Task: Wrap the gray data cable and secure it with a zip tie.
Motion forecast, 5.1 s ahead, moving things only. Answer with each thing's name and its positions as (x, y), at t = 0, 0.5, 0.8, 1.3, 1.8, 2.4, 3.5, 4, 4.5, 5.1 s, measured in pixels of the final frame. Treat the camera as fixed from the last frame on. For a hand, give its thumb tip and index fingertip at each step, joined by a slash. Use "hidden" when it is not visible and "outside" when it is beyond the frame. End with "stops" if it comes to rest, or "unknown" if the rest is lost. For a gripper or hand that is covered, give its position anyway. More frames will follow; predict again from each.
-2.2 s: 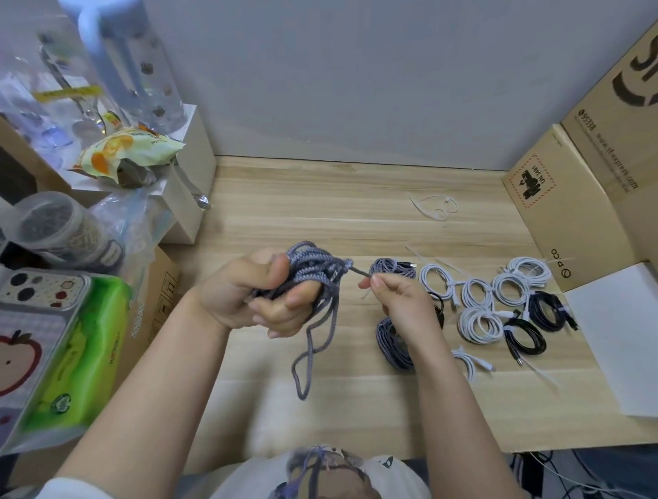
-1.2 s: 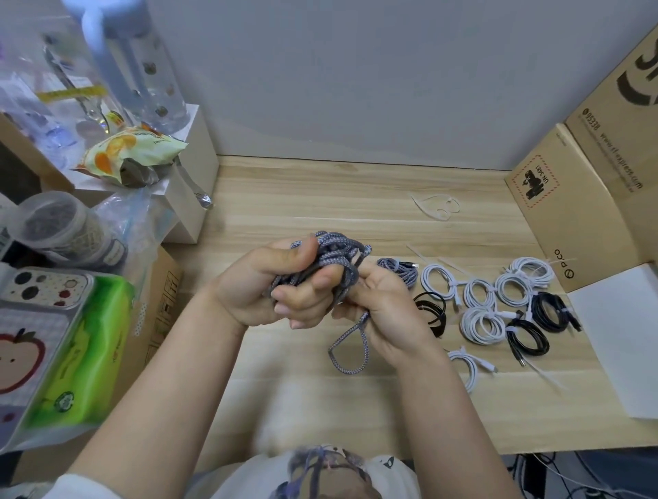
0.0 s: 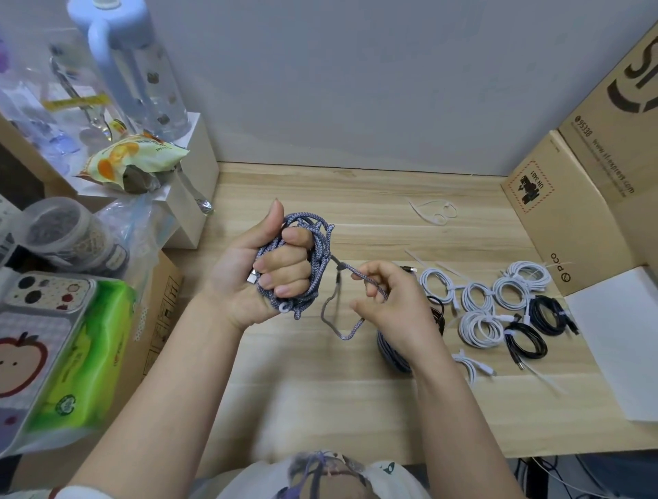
gray braided data cable: (302, 261) (338, 299) (349, 286) (271, 238) (313, 262) (313, 259) (288, 229) (297, 261) (289, 314) (299, 281)
left hand: (303, 210)/(324, 246) (353, 250)/(359, 297) (356, 233)/(362, 278) (263, 177)/(273, 198) (345, 269)/(321, 300) (341, 287)/(328, 288) (325, 242)/(325, 252) (325, 285)/(310, 288) (290, 344)/(280, 366) (321, 309)/(305, 320)
right hand: (347, 304)/(353, 274) (351, 268)/(336, 282) (330, 321)/(321, 321) (298, 326)/(305, 345) (344, 306)/(325, 291) (345, 302)/(343, 288) (319, 305)/(314, 317) (357, 237)/(340, 269) (414, 225)/(396, 250) (323, 257)/(343, 261)

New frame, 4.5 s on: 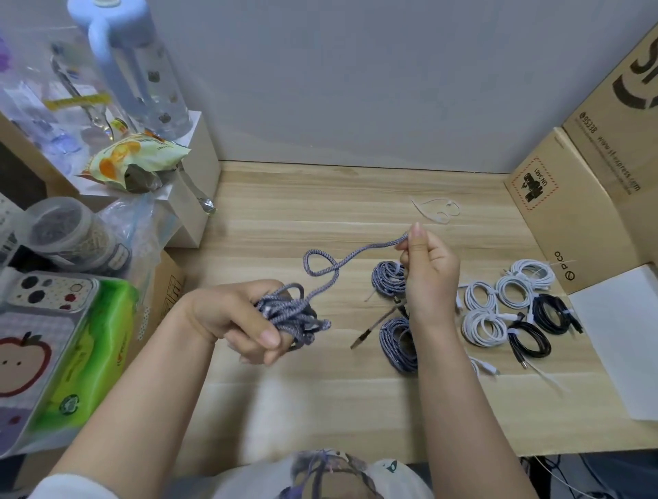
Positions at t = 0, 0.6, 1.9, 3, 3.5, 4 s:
gray braided data cable: (291, 314) (301, 280) (264, 234) (327, 300) (277, 210) (292, 248)
left hand: (293, 344)/(283, 366) (324, 308)/(307, 319) (242, 184)/(254, 185) (329, 274)/(345, 335) (224, 154)/(266, 169) (302, 201)/(324, 228)
right hand: (417, 223)/(399, 249) (326, 256)/(346, 260) (299, 285)/(315, 306) (339, 264)/(347, 267) (320, 301)/(319, 320) (320, 294)/(331, 308)

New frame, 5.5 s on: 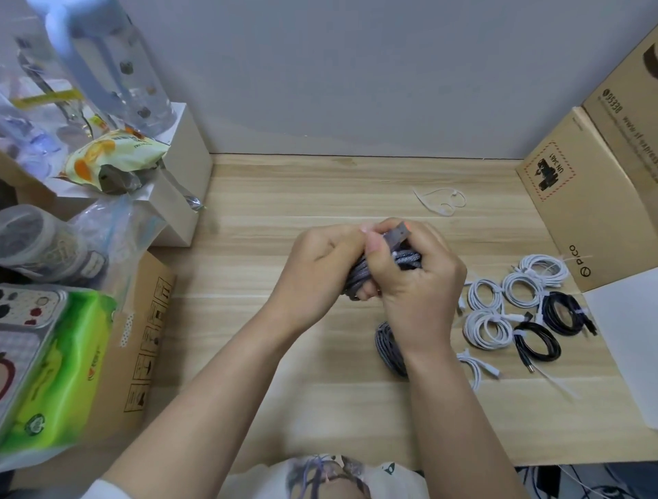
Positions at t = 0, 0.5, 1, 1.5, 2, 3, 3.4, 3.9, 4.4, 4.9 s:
gray braided data cable: (378, 263) (407, 228) (383, 200) (379, 202) (361, 244) (350, 273) (348, 278) (340, 292) (352, 294) (341, 271)
translucent white zip tie: (435, 211) (435, 211) (439, 217) (457, 187) (385, 258) (332, 277) (319, 274) (339, 271) (359, 273) (401, 248)
left hand: (369, 221)/(377, 274) (408, 219)/(416, 233) (383, 194)/(383, 214) (380, 198)/(377, 219) (371, 251)/(375, 267) (354, 286)/(360, 299) (350, 279)/(344, 298) (337, 286)/(343, 308) (372, 298)/(369, 309) (345, 270)/(341, 297)
right hand: (368, 229)/(369, 239) (400, 197)/(394, 205) (457, 205)/(462, 201) (418, 205)/(424, 193) (374, 256)/(387, 273) (359, 305)/(354, 306) (349, 291)/(342, 293) (362, 265)/(367, 286) (373, 253)/(394, 269) (372, 269)/(359, 300)

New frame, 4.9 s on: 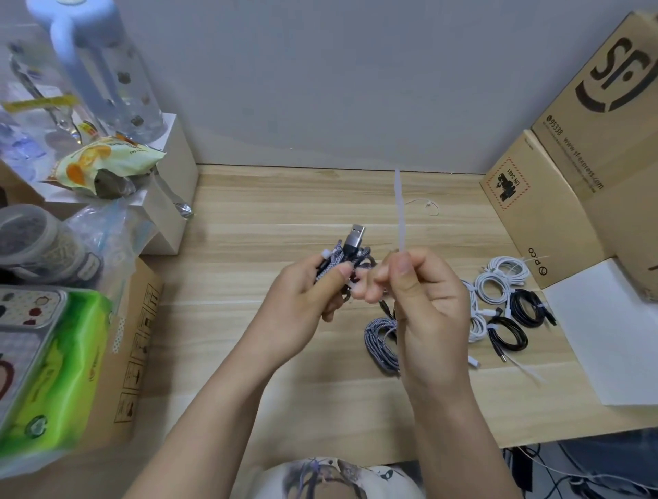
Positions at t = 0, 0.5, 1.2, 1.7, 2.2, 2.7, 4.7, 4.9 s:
gray braided data cable: (344, 263) (342, 262) (342, 261) (341, 261) (341, 261) (342, 278) (370, 304) (359, 292)
translucent white zip tie: (400, 239) (346, 259) (341, 258) (339, 260) (337, 260) (341, 265) hidden (376, 273)
left hand: (347, 263)/(346, 286) (343, 260)/(353, 277) (345, 260)/(345, 280) (348, 260)/(346, 282) (345, 260)/(344, 282) (365, 286)/(361, 282) (369, 270)/(388, 297) (372, 269)/(372, 293)
right hand: (382, 253)/(370, 281) (359, 269)/(369, 311) (353, 268)/(357, 307) (352, 270)/(355, 311) (351, 270)/(356, 309) (353, 265)/(362, 273) unknown

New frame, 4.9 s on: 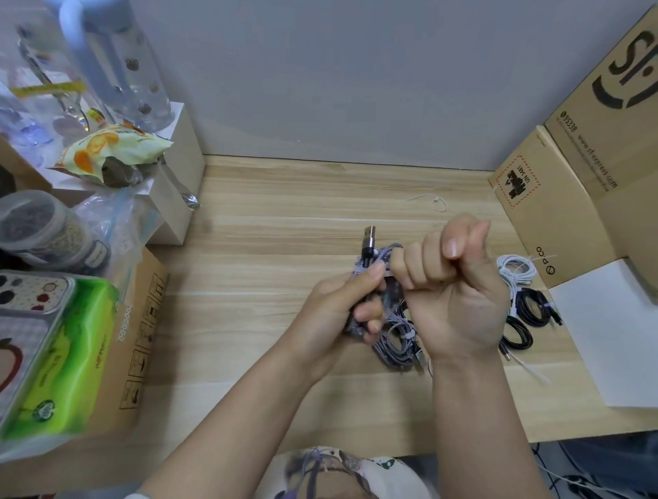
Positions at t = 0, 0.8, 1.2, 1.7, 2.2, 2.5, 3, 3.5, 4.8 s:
gray braided data cable: (367, 286) (350, 277) (353, 279) (354, 274) (343, 273) (341, 273) (337, 271) (332, 278) (337, 310)
translucent white zip tie: (387, 268) (353, 278) (359, 282) (374, 283) (363, 285) (361, 289) (350, 283) hidden (345, 294)
left hand: (381, 263)/(380, 288) (376, 286)/(354, 299) (383, 297)/(364, 303) (370, 296)/(366, 307) (366, 293)/(347, 299) (371, 298)/(346, 303) (363, 297)/(347, 278) (358, 311)/(340, 299) (338, 299)/(333, 306)
right hand: (468, 211)/(442, 248) (363, 275)/(401, 255) (372, 278)/(394, 250) (357, 284)/(380, 277) (380, 283)/(373, 261) (373, 283)/(368, 257) (356, 284)/(375, 279) (341, 290)/(339, 290) (334, 308)/(337, 288)

